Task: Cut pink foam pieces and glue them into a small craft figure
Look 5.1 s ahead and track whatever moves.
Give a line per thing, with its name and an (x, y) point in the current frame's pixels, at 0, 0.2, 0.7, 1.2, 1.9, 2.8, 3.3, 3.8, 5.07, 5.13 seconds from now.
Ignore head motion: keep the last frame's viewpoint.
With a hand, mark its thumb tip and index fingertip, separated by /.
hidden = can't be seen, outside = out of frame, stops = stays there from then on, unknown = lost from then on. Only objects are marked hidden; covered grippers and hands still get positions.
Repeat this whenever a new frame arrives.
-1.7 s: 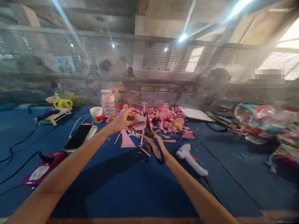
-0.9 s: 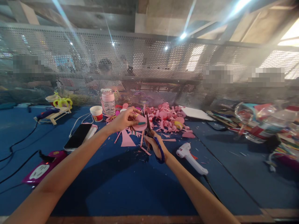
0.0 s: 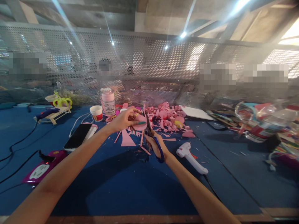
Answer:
rounded pink foam piece: (140, 123) (140, 123) (140, 123) (140, 123) (139, 124) (142, 121) (145, 119) stops
left hand: (141, 123)/(141, 114) (142, 123)/(141, 115) (141, 123)/(141, 114) (141, 123)/(141, 114) (140, 124)/(141, 115) (140, 117)/(139, 116) (147, 122)/(143, 122) stops

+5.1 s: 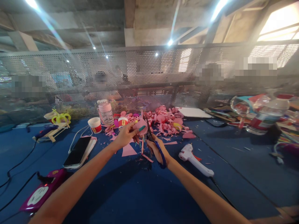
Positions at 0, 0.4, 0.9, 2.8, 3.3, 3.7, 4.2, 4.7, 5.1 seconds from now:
left hand: (143, 129)/(140, 128) (144, 130)/(140, 131) (144, 130)/(140, 131) (141, 131)/(136, 131) (140, 131)/(134, 133) (140, 132)/(135, 132) (141, 131)/(137, 125) (140, 133)/(137, 125) (137, 138)/(132, 136)

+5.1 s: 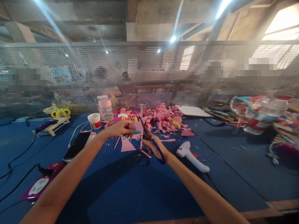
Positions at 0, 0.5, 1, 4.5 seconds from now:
left hand: (136, 134)/(132, 132) (140, 125)/(138, 126) (141, 127)/(139, 125) (139, 129)/(134, 130)

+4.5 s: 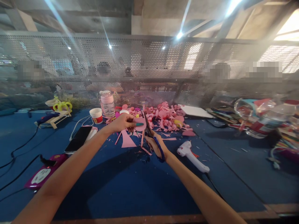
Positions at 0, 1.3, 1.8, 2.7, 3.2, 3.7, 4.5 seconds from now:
blue-handled scissors: (150, 133) (163, 127) (161, 128) (149, 134) (150, 134) stops
rounded pink foam piece: (140, 124) (139, 129) (141, 126) (134, 111) (136, 112) (139, 119) (141, 121)
left hand: (141, 126)/(136, 127) (138, 130)/(135, 123) (141, 125)/(137, 127) (137, 113)/(132, 115) (138, 116)/(133, 118) (142, 124)/(137, 124) (144, 126)/(137, 128)
right hand: (144, 136)/(144, 136) (150, 128)/(149, 128) (148, 130)/(152, 131) (144, 139)/(146, 139) (144, 138)/(145, 137) (144, 137)/(146, 138) (145, 135)/(146, 137)

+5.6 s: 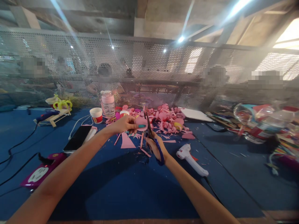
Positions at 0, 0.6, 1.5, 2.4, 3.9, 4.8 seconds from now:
blue-handled scissors: (151, 136) (151, 136) (150, 135) (148, 136) (157, 132) (162, 131)
rounded pink foam piece: (141, 124) (140, 124) (139, 125) (137, 127) (138, 131) (143, 123)
left hand: (143, 128)/(135, 129) (142, 129)/(134, 129) (140, 130)/(132, 132) (136, 132)/(129, 133) (136, 139)/(131, 132) (143, 125)/(140, 130)
right hand: (145, 136)/(146, 138) (145, 137)/(146, 138) (144, 137)/(144, 137) (142, 139)/(142, 138) (145, 134)/(145, 133) (151, 129)/(152, 131)

